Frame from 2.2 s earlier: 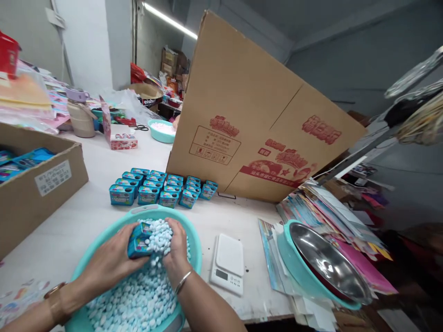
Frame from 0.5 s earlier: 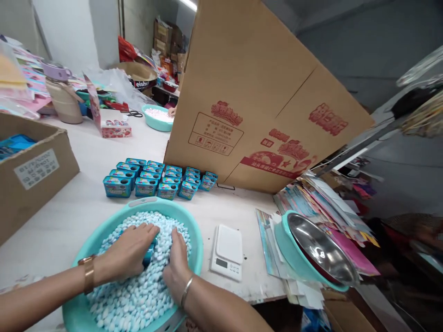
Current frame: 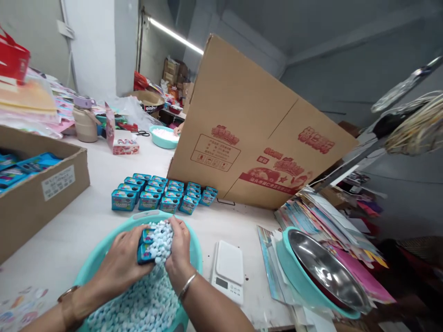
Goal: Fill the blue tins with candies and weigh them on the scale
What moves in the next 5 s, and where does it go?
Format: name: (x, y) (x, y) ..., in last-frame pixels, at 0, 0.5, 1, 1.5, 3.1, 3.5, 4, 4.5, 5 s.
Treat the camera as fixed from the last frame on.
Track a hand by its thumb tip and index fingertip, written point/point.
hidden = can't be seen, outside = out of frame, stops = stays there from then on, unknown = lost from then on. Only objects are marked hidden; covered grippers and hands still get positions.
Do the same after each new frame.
pair of blue candy tins: (146, 245) (146, 243) (148, 242) (148, 241) hidden (93, 277) (136, 251) (145, 258) (128, 258)
right hand: (170, 214)/(170, 220) (170, 202)/(158, 217) (159, 210)/(155, 219) (170, 213)/(159, 219) (170, 248)/(166, 230) (140, 302)/(140, 302) (173, 227)/(173, 231) (164, 226)/(163, 229) (136, 293)/(141, 267)

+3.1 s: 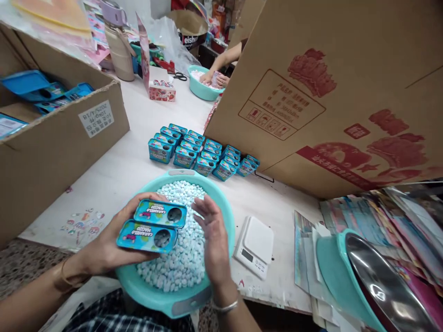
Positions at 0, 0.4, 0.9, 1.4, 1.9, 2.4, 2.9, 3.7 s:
pair of blue candy tins: hidden (121, 231) (165, 215) (175, 226) (158, 221) (154, 219) (173, 220) (178, 216)
right hand: (206, 224)/(200, 198) (171, 252)/(171, 251) (209, 198)/(207, 201) (200, 197)/(198, 199) (168, 242)/(172, 220) (207, 204)/(206, 208) (221, 198)/(216, 198) (201, 199)/(192, 185)

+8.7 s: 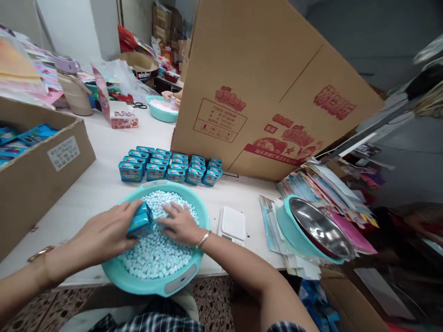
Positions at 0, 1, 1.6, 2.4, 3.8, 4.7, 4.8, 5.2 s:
pair of blue candy tins: (141, 220) (154, 213) (151, 212) (155, 226) (153, 210) (152, 210) (155, 216) (153, 216)
left hand: (135, 234)/(143, 206) (155, 221)/(156, 198) (151, 219)/(154, 197) (142, 230)/(154, 216) (154, 218)/(153, 198) (153, 222)/(155, 198) (156, 224)/(155, 199) (161, 228)/(156, 200)
right hand: (162, 231)/(158, 222) (171, 189)/(172, 191) (167, 184)/(167, 189) (172, 198)/(170, 197) (168, 185)/(164, 190) (175, 180)/(161, 191) (177, 181)/(162, 191) (177, 185)/(160, 194)

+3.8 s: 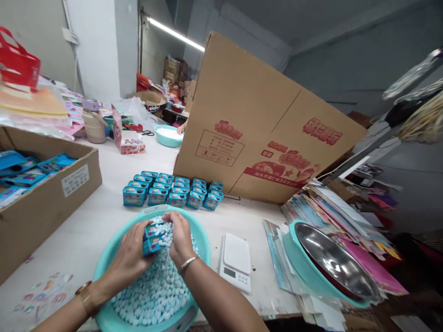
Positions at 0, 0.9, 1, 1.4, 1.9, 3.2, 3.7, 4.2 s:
pair of blue candy tins: (152, 239) (152, 238) (155, 246) (153, 246) (124, 256) (156, 245) (152, 239) (161, 258)
left hand: (153, 248)/(153, 225) (151, 253)/(156, 225) (154, 255)/(155, 226) (160, 260)/(156, 227) (130, 273)/(126, 230) (155, 257)/(157, 229) (160, 257)/(155, 224) (159, 278)/(163, 236)
right hand: (169, 211)/(165, 217) (177, 206)/(162, 218) (179, 207)/(164, 218) (179, 212)/(161, 222) (145, 297)/(149, 273) (179, 214)/(170, 219) (181, 208)/(165, 212) (185, 223)/(166, 224)

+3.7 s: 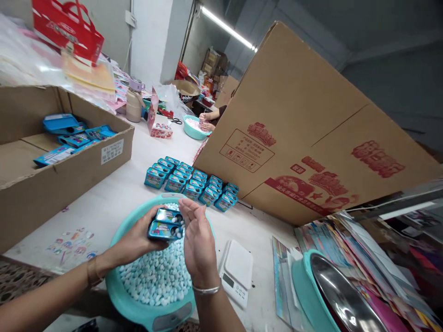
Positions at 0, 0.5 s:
pair of blue candy tins: (165, 224) (169, 245)
left hand: (170, 244)/(170, 210) (165, 263)/(174, 223)
right hand: (203, 204)/(184, 202) (202, 219)/(182, 213)

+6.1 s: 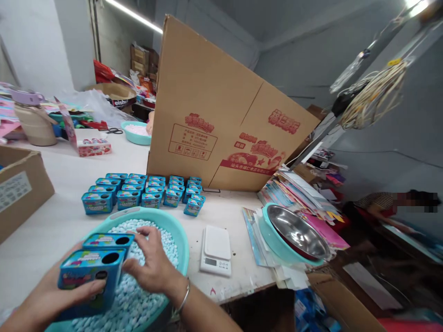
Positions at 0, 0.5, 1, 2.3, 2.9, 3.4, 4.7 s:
pair of blue candy tins: hidden (107, 252) (132, 253) hidden (123, 249) (129, 271) (123, 246)
right hand: (103, 278)/(126, 232) (150, 232)/(152, 230) (150, 219)/(149, 230) (153, 212)/(134, 229) (142, 210)/(125, 227) (156, 249)/(156, 252) (151, 202)/(132, 216)

